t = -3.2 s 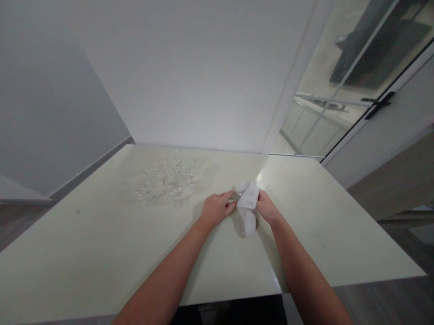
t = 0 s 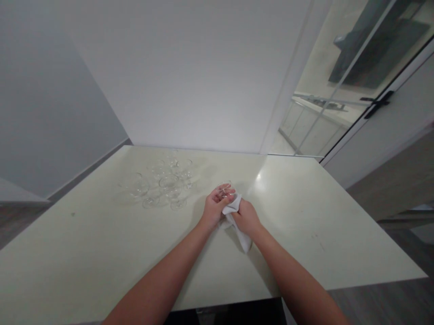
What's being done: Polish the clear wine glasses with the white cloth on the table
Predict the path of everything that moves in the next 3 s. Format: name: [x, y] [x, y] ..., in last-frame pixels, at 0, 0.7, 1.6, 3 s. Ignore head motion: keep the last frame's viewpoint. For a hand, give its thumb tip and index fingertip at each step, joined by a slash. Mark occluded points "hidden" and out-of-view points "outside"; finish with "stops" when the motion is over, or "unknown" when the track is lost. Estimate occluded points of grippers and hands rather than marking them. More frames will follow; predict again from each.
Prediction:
left hand: [234, 197]/[229, 187] [224, 192]/[231, 188] [227, 191]/[223, 182] [238, 208]/[222, 185]
right hand: [230, 210]/[228, 207] [229, 211]/[227, 206] [240, 193]/[238, 196] [233, 202]/[230, 201]

